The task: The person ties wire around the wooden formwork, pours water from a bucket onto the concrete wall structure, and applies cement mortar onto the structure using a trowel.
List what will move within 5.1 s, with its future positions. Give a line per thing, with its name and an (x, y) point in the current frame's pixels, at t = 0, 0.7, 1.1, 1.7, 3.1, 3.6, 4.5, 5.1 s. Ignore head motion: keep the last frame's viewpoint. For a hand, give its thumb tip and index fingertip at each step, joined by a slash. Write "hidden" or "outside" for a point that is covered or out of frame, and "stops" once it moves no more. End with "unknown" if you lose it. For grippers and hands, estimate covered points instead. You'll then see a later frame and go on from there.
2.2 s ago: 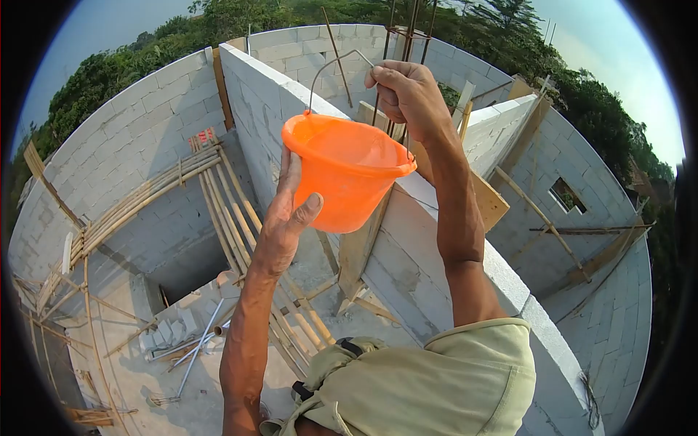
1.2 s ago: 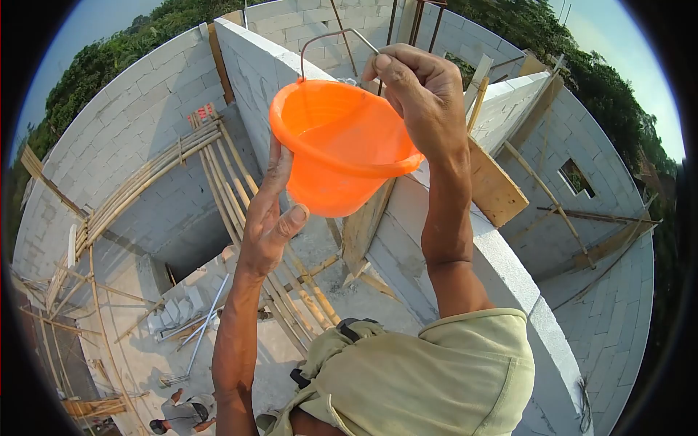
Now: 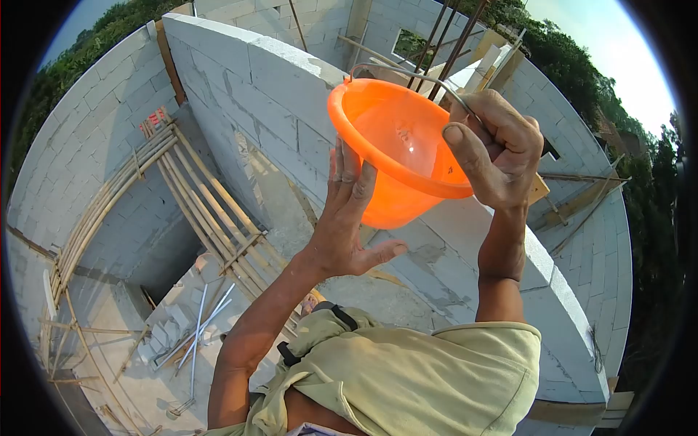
orange plastic bucket with wire handle: (401, 153) (399, 139) (395, 113) (373, 99) outside outside hidden hidden
left hand: (405, 243)/(373, 147) (404, 226)/(401, 176) (299, 109)/(296, 71) (311, 57)/(315, 53) (522, 240)/(538, 238) (551, 277)/(554, 250) (598, 378)/(606, 378) (601, 380)/(607, 367)
right hand: (439, 129)/(451, 104) (383, 176)/(427, 164) (407, 151)/(466, 141) (372, 49)/(426, 41) unknown

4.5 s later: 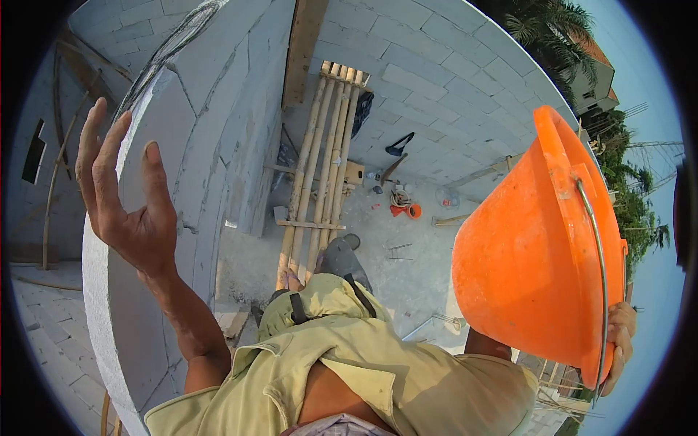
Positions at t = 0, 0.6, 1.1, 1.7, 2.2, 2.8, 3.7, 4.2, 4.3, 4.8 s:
orange plastic bucket with wire handle: (540, 251) (505, 20) outside outside outside outside outside outside stops
left hand: (146, 140)/(132, 112) outside outside (196, 10)/(180, 10) (186, 20)/(172, 21) (173, 31)/(161, 37) stops
right hand: (607, 368)/(606, 344) (560, 84)/(566, 70) outside outside outside outside outside outside stops

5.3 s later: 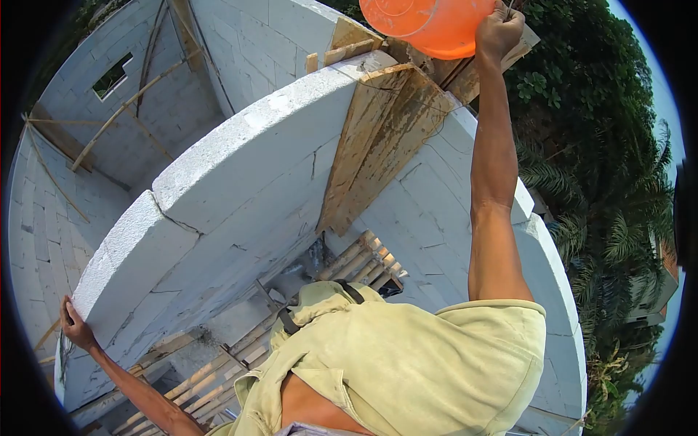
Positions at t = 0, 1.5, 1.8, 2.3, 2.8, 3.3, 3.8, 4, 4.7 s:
orange plastic bucket with wire handle: (428, 20) (544, 181) (560, 153) (559, 138) (507, 152) (523, 121) (523, 121) (523, 121) hidden
left hand: (67, 302)/(64, 292) (79, 221)/(64, 213) (171, 133)/(155, 122) (227, 113)/(211, 113) (200, 123)/(187, 128) (178, 133)/(167, 142) (177, 134)/(167, 139) (180, 135)/(172, 139) (223, 117)/(205, 124)
right hand: (504, 5)/(502, 11) (620, 199)/(616, 200) (638, 175)/(633, 180) (590, 131)/(588, 131) (525, 129)/(520, 131) (550, 130)/(556, 128) (536, 123)/(528, 117) (528, 173)/(516, 168) (434, 250)/(434, 245)

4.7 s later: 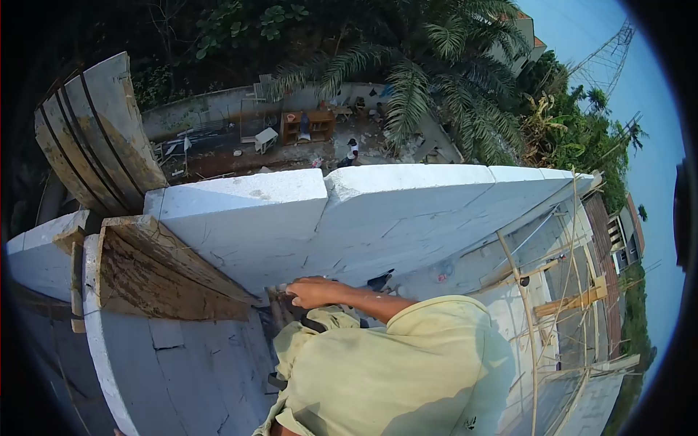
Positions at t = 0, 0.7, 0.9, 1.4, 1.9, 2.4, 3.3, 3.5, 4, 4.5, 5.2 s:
left hand: (115, 430)/outside outside (283, 433)/outside (375, 335)/(375, 335) (379, 392)/(377, 389) (405, 426)/(402, 423) outside outside outside unknown
right hand: (296, 302)/(293, 292) (271, 311)/(272, 309) (239, 317)/(243, 315) (239, 369)/(241, 367) (265, 420)/(265, 416) outside outside outside outside outside outside

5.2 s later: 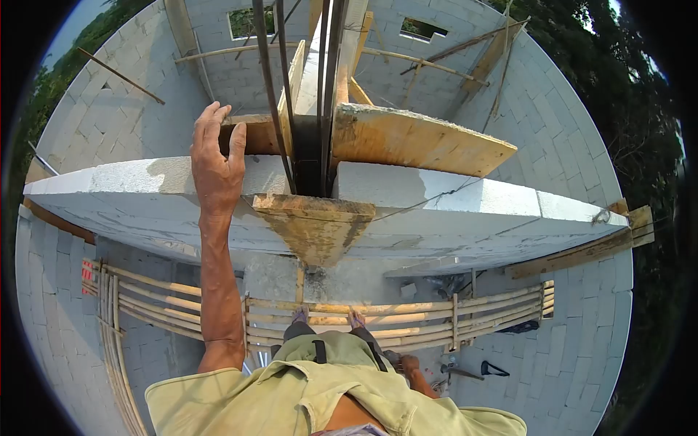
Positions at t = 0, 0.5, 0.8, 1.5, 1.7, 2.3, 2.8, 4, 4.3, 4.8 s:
mortar-stained orange bucket: (365, 350) (365, 350) (365, 350) (365, 350) (361, 380) (363, 353) (345, 318) stops
wooden-handled trowel: hidden hidden hidden (357, 371) (357, 371) (357, 371) hidden hidden (322, 333) (321, 333)
left hand: (243, 123)/(231, 105) (252, 128)/(231, 108) (243, 128)/(227, 99) (338, 322)/(333, 317) (337, 319)/(332, 315) (329, 314)/(325, 310) (332, 308)/(328, 305) (319, 314)/(317, 308) (305, 315)/(299, 307) (298, 313)/(292, 308)
right hand: (398, 352)/(392, 354) (352, 380)/(348, 382) (344, 367)/(342, 366) (363, 390)/(362, 399) (371, 387)/(368, 387) (369, 357)/(364, 363) (348, 318)/(345, 324) (343, 336)/(346, 340) (339, 325)/(337, 330) (335, 327)/(334, 329)

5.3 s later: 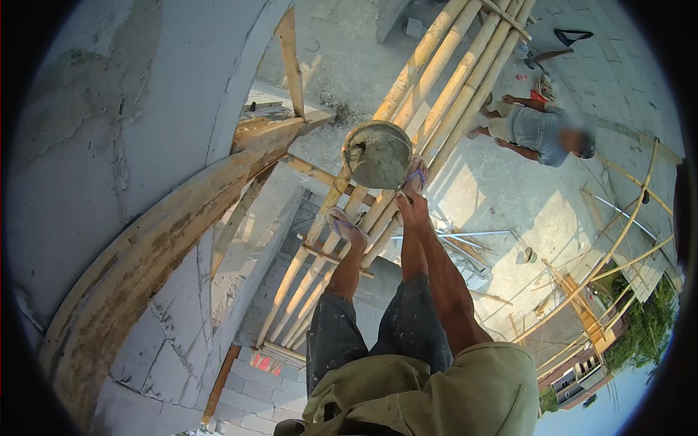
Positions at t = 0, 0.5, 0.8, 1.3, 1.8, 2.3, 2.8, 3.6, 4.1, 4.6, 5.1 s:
mortar-stained orange bucket: (378, 155) (378, 155) (378, 155) (378, 155) (378, 155) (378, 155) (378, 155) (389, 185) outside hidden hidden
wooden-handled trowel: (394, 180) (400, 201) (348, 267) hidden hidden hidden (388, 136) (375, 156) hidden hidden hidden
right hand: (400, 193)/(398, 195) (404, 315)/(398, 319) unknown

